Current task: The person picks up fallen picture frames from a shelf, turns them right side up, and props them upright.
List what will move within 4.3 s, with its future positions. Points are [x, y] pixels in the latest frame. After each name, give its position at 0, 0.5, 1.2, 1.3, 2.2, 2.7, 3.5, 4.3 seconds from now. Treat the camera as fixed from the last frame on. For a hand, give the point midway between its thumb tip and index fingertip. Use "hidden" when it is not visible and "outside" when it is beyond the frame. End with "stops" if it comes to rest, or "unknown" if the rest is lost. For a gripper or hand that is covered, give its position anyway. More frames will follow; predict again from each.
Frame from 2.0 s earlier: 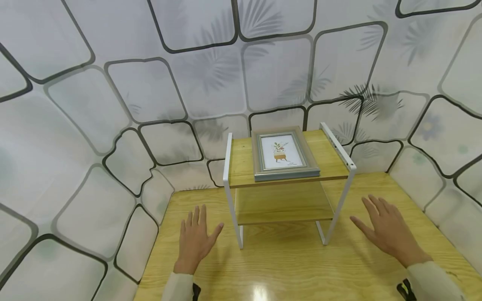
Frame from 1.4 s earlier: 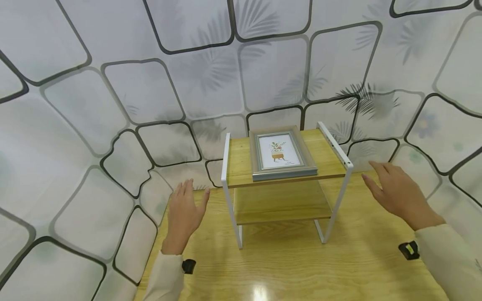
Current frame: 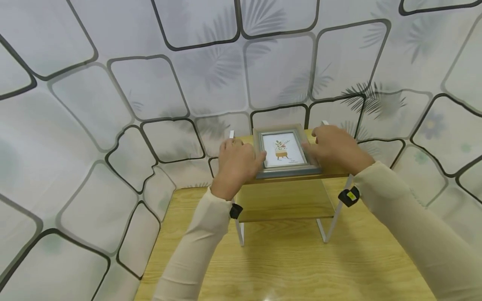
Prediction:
gray picture frame with plant print: [283, 150] [283, 151] [283, 147] [283, 146] [282, 132] [282, 125] [283, 121] [285, 122]
left hand: [257, 160] [256, 162] [255, 159] [255, 158] [258, 148] [256, 137] stops
right hand: [308, 144] [307, 152] [307, 149] [307, 148] [305, 130] [307, 124] [310, 124] [311, 127]

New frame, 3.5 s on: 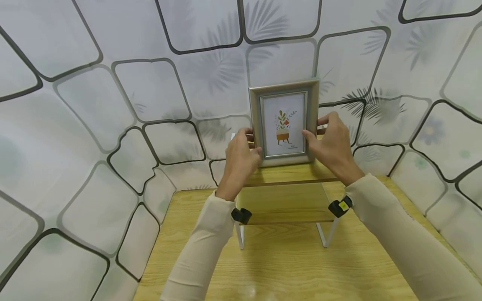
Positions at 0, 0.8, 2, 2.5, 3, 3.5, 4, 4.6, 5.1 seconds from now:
gray picture frame with plant print: [284, 125] [286, 125] [284, 125] [285, 125] [286, 125] [287, 125] [289, 125] [295, 126] [298, 126]
left hand: [257, 139] [257, 142] [257, 136] [258, 138] [261, 141] [265, 144] [272, 146] [281, 149] [290, 149]
right hand: [311, 128] [312, 130] [256, 94] [253, 97] [256, 97] [259, 97] [264, 94] [277, 91] [285, 91]

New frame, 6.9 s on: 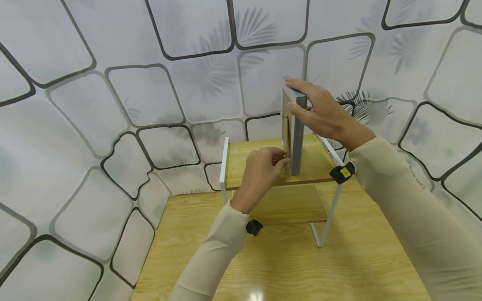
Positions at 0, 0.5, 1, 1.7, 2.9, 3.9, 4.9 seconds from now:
gray picture frame with plant print: [294, 128] [293, 128] [288, 129] [279, 132] [275, 134] stops
left hand: [289, 157] [282, 157] [270, 156] [256, 157] [254, 159] [276, 143] [276, 143]
right hand: [287, 93] [284, 93] [275, 95] [258, 100] [247, 104] [251, 83] [253, 88]

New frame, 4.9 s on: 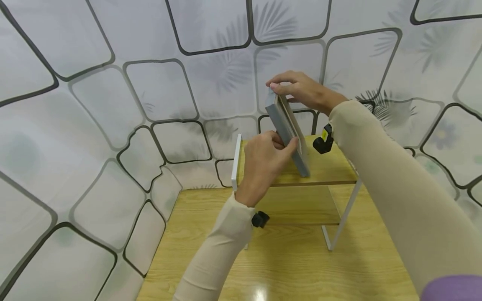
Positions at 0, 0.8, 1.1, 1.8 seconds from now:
left hand: [291, 143] [280, 143] [276, 140] [269, 145]
right hand: [269, 85] [281, 89] [284, 89] [301, 86]

